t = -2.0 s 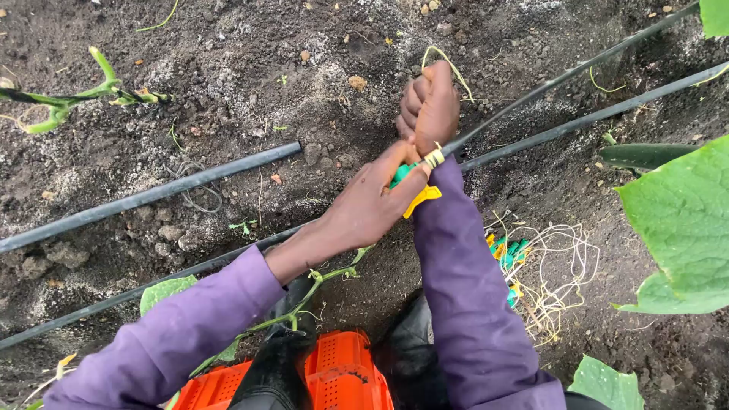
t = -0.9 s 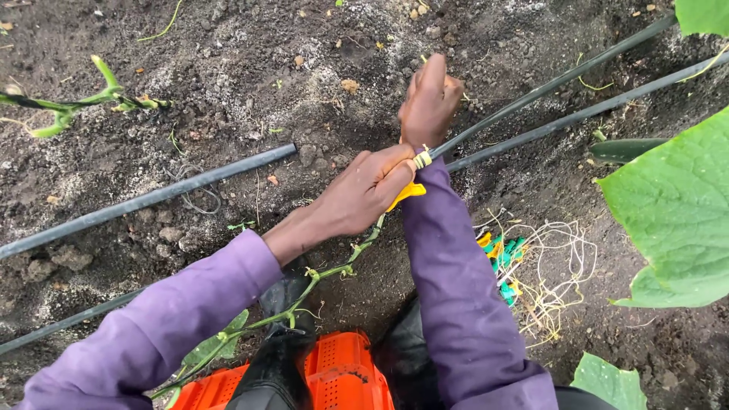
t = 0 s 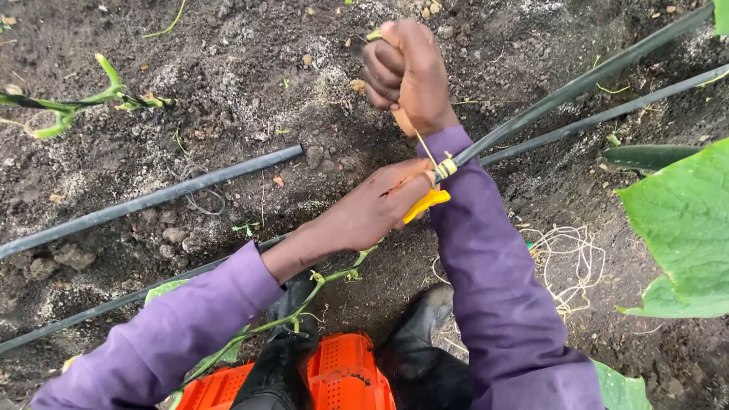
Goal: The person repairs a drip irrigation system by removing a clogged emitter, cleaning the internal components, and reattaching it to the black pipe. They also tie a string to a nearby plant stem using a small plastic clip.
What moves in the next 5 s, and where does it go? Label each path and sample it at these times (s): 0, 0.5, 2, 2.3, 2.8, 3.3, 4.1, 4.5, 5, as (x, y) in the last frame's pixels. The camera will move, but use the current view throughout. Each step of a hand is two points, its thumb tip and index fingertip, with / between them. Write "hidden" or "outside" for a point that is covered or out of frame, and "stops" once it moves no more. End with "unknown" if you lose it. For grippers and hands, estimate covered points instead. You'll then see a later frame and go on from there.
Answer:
green valve connector with yellow handle: (424, 197) (427, 204) (414, 194) (408, 190) (413, 196) (410, 191) (419, 196) (421, 198) (418, 203)
pale yellow tying string: (419, 138) (407, 128) (536, 141) (540, 140) (532, 154) (530, 159) (423, 93) (421, 67) (413, 76)
flat black drip hose: (579, 85) (586, 91) (563, 93) (560, 83) (561, 94) (563, 83) (575, 94) (575, 91) (579, 90)
left hand: (429, 179)/(420, 200) (439, 181)/(448, 199) (424, 174)/(427, 194) (425, 173)/(425, 183) (423, 168)/(428, 192) (423, 161)/(421, 185) (429, 162)/(448, 189) (430, 166)/(405, 194) (428, 171)/(407, 199)
right hand: (392, 19)/(408, 73) (367, 29)/(398, 82) (548, 172)/(532, 211) (557, 177)/(536, 232) (558, 195)/(532, 250) (560, 204)/(536, 260) (424, 81)/(442, 118) (434, 55)/(438, 94) (428, 59)/(428, 99)

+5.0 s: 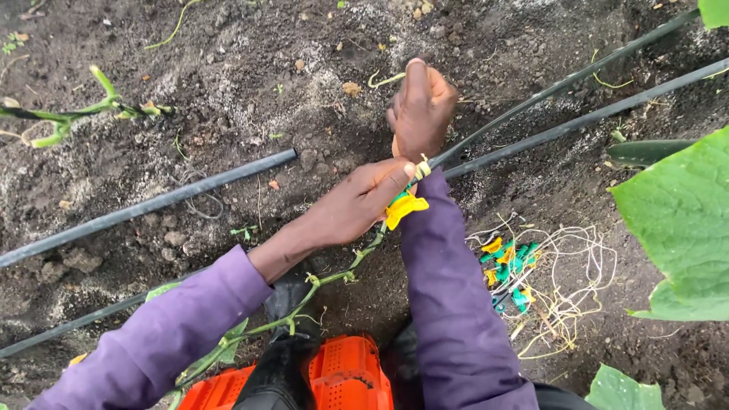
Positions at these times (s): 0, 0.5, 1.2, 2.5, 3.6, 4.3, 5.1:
green valve connector with yellow handle: (403, 204) (409, 206) (414, 222) (401, 208) (398, 195) (397, 191) (409, 211)
pale yellow tying string: (399, 77) (391, 130) (394, 139) (540, 143) (423, 170) (424, 199) (415, 165)
flat black drip hose: (562, 85) (563, 83) (560, 114) (544, 107) (548, 87) (548, 85) (560, 95)
left hand: (412, 172)/(393, 201) (419, 173)/(421, 202) (430, 199)/(439, 206) (417, 186)/(413, 202) (406, 173)/(414, 190) (409, 171)/(420, 183) (421, 183)/(408, 209)
right hand: (413, 60)/(415, 99) (381, 44)/(398, 81) (380, 49)/(401, 101) (530, 159)/(499, 226) (443, 131)/(446, 164) (507, 169)/(495, 221) (417, 78)/(440, 114)

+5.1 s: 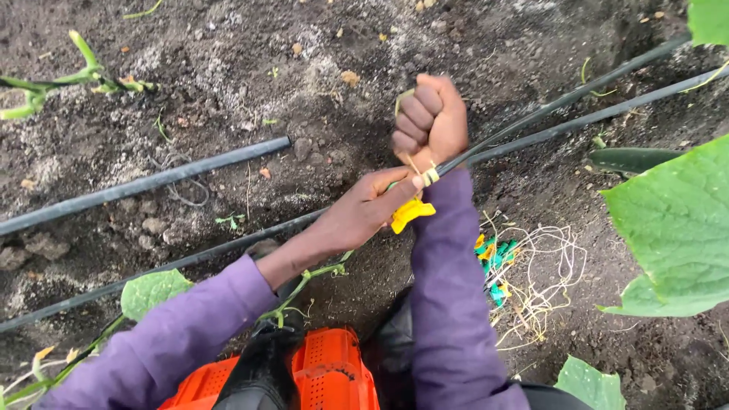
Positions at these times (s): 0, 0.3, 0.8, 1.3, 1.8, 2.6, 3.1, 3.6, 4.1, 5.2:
pale yellow tying string: (412, 163) (409, 162) (406, 155) (395, 156) (383, 151) (341, 137) (471, 154) (420, 208) (427, 171) (421, 179)
flat black drip hose: (563, 101) (565, 108) (564, 100) (558, 93) (562, 110) (551, 105) (545, 106) (554, 122) (552, 115) (564, 111)
left hand: (422, 181)/(408, 206) (423, 191)/(418, 209) (423, 189)/(423, 203) (419, 189)/(421, 206) (422, 198)/(436, 208) (398, 198)/(414, 205) (405, 179)/(414, 192) (407, 182)/(400, 195) (409, 188)/(414, 202) (409, 188)/(398, 212)
right hand: (420, 75)/(440, 113) (401, 66)/(429, 103) (394, 60)/(423, 94) (359, 65)/(397, 97) (380, 78)/(380, 127) (359, 156)/(380, 168) (437, 168)/(421, 216) (495, 195)/(472, 219) (429, 116)/(434, 140) (431, 93)/(416, 119)

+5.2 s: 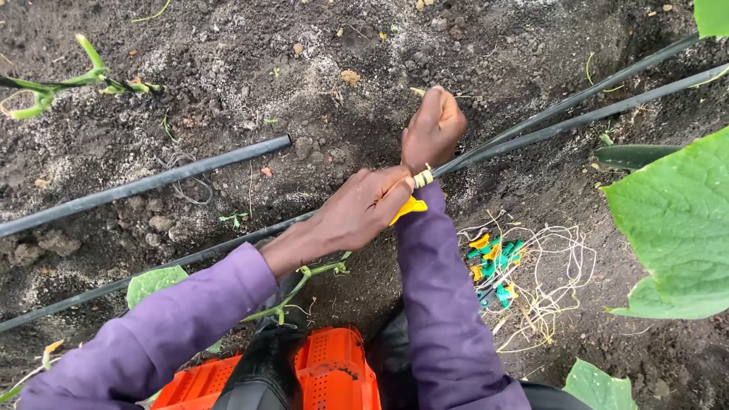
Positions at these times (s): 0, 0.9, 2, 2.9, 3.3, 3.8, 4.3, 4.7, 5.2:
green valve connector with yellow handle: (408, 204) (412, 220) (401, 208) (404, 204) stops
pale yellow tying string: (423, 175) (389, 159) (338, 120) (430, 183) (426, 175) (422, 172) (422, 172) (423, 171) (400, 151)
flat black drip hose: (564, 105) (561, 121) (547, 102) (555, 110) (552, 104) (554, 98) (556, 97) (556, 96) (549, 97)
left hand: (408, 183)/(398, 208) (422, 201)/(417, 222) (408, 181)/(412, 200) (398, 179)/(415, 195) (399, 167)/(403, 208) (399, 165)/(395, 205) (397, 164)/(393, 207) (406, 170)/(382, 198) (418, 188)/(416, 206)
right hand: (433, 90)/(418, 116) (348, 85)/(364, 113) (348, 139)/(375, 169) (473, 158)/(469, 191) (406, 105)/(422, 137) (423, 79)/(432, 119) (427, 77)/(431, 119) (427, 76)/(427, 109) (372, 63)/(405, 99)

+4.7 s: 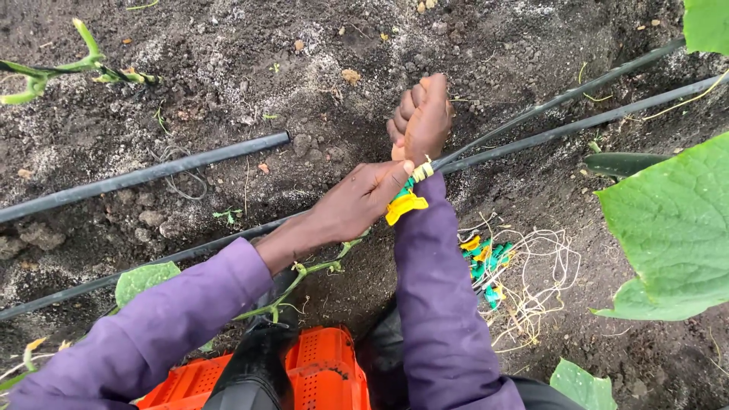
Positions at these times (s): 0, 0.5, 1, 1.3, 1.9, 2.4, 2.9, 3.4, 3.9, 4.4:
pale yellow tying string: (423, 170) (403, 148) (397, 145) (386, 131) (351, 73) (414, 176) (426, 180) (423, 176) (420, 172) (418, 187)
flat black drip hose: (558, 99) (553, 100) (545, 90) (548, 100) (546, 103) (544, 97) (550, 113) (550, 104) (550, 98) (548, 95)
left hand: (409, 168)/(384, 194) (421, 185)/(418, 203) (415, 177)/(416, 186) (413, 174)/(420, 194) (406, 175)/(425, 181) (408, 171)/(417, 189) (406, 181)/(417, 197) (398, 166)/(414, 198) (396, 166)/(415, 195) (401, 165)/(416, 181)
right hand: (430, 75)/(429, 108) (379, 60)/(409, 97) (373, 50)/(395, 95) (450, 117)/(419, 109) (348, 88)/(359, 103) (500, 151)/(475, 170) (459, 165)/(460, 180) (432, 132)/(426, 143) (426, 118)/(422, 127) (481, 181)/(471, 188)

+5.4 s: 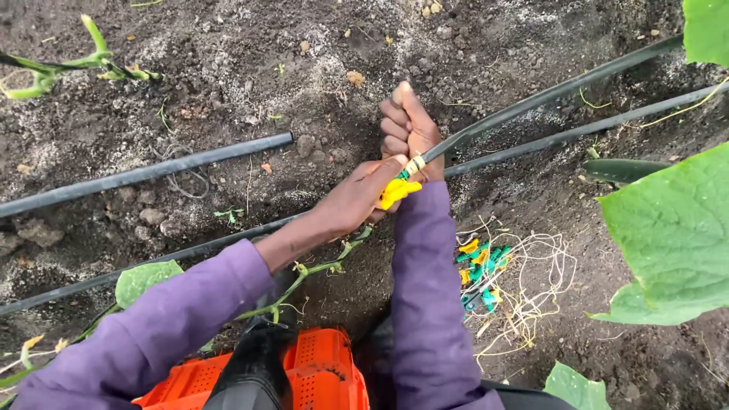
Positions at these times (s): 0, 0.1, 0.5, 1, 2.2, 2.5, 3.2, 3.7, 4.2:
pale yellow tying string: (415, 164) (415, 164) (403, 152) (395, 133) (415, 155) (416, 154) (420, 158) stops
left hand: (401, 154)/(405, 192) (400, 155)/(406, 193) (415, 165)/(414, 198) (414, 147)/(417, 171) (398, 147)/(420, 161) (403, 149)/(423, 155) (408, 152)/(419, 153) (410, 153)/(425, 167) (413, 151)/(417, 139)
right hand: (405, 82)/(405, 105) (399, 79)/(394, 99) (392, 84)/(384, 101) (501, 162)/(491, 163) (412, 179)/(407, 175) (414, 154)/(413, 144) (440, 170)/(461, 169) (421, 173)/(455, 194) (424, 169)/(449, 200)

